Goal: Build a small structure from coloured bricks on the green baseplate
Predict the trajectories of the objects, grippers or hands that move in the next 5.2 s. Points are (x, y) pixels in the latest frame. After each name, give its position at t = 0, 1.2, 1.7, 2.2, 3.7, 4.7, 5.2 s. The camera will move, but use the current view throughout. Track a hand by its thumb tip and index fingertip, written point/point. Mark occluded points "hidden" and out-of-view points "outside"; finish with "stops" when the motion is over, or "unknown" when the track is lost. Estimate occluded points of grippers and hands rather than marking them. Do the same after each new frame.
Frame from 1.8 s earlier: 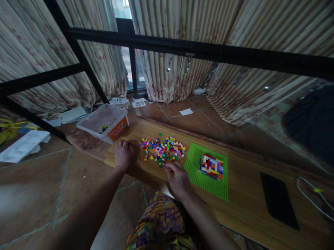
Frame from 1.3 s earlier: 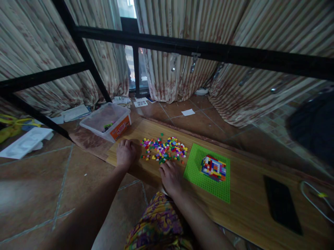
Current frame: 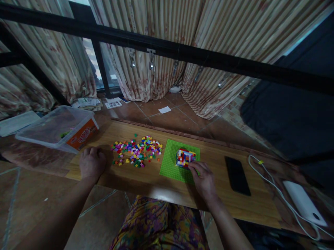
small dark green brick: hidden hidden hidden hidden hidden (157, 174) (169, 189)
left hand: (101, 152)/(100, 150) (101, 153)/(101, 150) (100, 153)/(101, 150) (100, 154)/(102, 150) (100, 154)/(102, 150) (155, 180)/(156, 175) (168, 192)/(170, 192)
right hand: (190, 167)/(187, 166) (190, 167)/(187, 166) (168, 185)/(164, 183) (140, 170)/(138, 169) (136, 165)/(133, 165) (157, 177)/(157, 172) (171, 188)/(168, 189)

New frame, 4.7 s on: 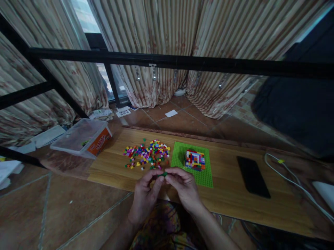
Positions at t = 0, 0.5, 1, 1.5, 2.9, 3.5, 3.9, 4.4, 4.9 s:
small dark green brick: (165, 174) (178, 189) (197, 166) (196, 165) (178, 201) (181, 205) (188, 186) (196, 167) hidden
left hand: (164, 180)/(165, 175) (177, 191)/(179, 192) (186, 224)/(186, 225) (179, 218)/(179, 221) (180, 206)/(177, 203) (182, 216)/(182, 218) (170, 199)/(170, 201) (152, 175)/(152, 172) (152, 175)/(152, 172)
right hand: (166, 177)/(165, 172) (179, 188)/(177, 189) (199, 167)/(196, 166) (196, 164)/(195, 167) (179, 204)/(177, 205) (182, 204)/(180, 211) (195, 187)/(194, 186) (199, 168)/(198, 166) (197, 166)/(196, 165)

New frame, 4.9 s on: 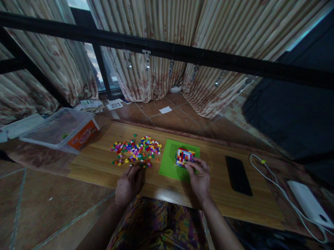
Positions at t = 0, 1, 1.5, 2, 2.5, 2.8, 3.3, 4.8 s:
right hand: (187, 165)/(186, 164) (186, 164)/(186, 164) (187, 166)/(184, 165) (201, 166)/(202, 159) (173, 146)/(175, 142) (171, 149)/(173, 146) (150, 145)/(148, 143) (184, 160)/(180, 158)

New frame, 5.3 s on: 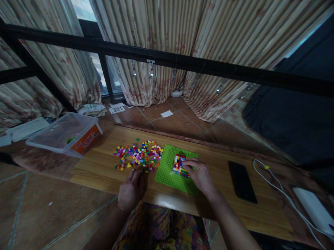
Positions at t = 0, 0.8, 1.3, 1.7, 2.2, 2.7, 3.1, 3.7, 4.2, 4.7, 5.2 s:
small purple brick: hidden hidden hidden hidden hidden hidden hidden (146, 174) (185, 188) (193, 166) (190, 163)
right hand: (184, 165)/(181, 166) (191, 168)/(187, 166) (164, 184)/(159, 185) (141, 162)/(137, 162) (131, 157)/(130, 156) (132, 158)/(132, 157) (131, 158)/(130, 157) (145, 176)/(142, 172) (189, 188)/(184, 184) (194, 168)/(190, 163) (190, 166)/(188, 159)

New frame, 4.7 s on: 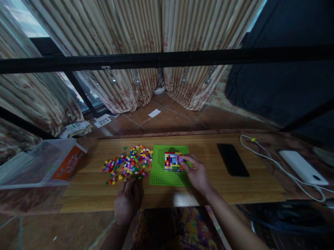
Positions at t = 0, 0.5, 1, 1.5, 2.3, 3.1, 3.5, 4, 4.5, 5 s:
small yellow brick: hidden hidden hidden hidden hidden hidden hidden hidden (135, 155) (164, 189)
right hand: (182, 162)/(179, 158) (179, 161)/(176, 154) (179, 161)/(173, 154) (180, 162)/(179, 152) (151, 182)/(146, 181) (138, 153)/(136, 152) (136, 155)/(134, 154) (137, 155)/(136, 158) (137, 158)/(132, 156) (163, 192)/(161, 189)

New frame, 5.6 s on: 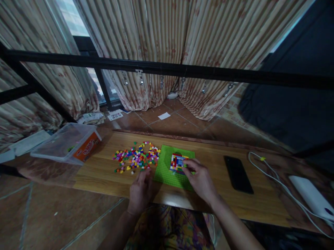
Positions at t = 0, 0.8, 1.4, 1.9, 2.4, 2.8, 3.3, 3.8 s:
left hand: (150, 178)/(151, 171) (173, 173)/(178, 161) (173, 173)/(178, 161) (173, 173)/(179, 161) (136, 157)/(140, 152) (139, 146)/(138, 148) (142, 146)/(143, 145) (143, 147)/(146, 144)
right hand: (184, 168)/(180, 164) (180, 164)/(176, 153) (183, 164)/(177, 161) (186, 171)/(177, 162) (202, 174)/(199, 168) (202, 175)/(200, 172) stops

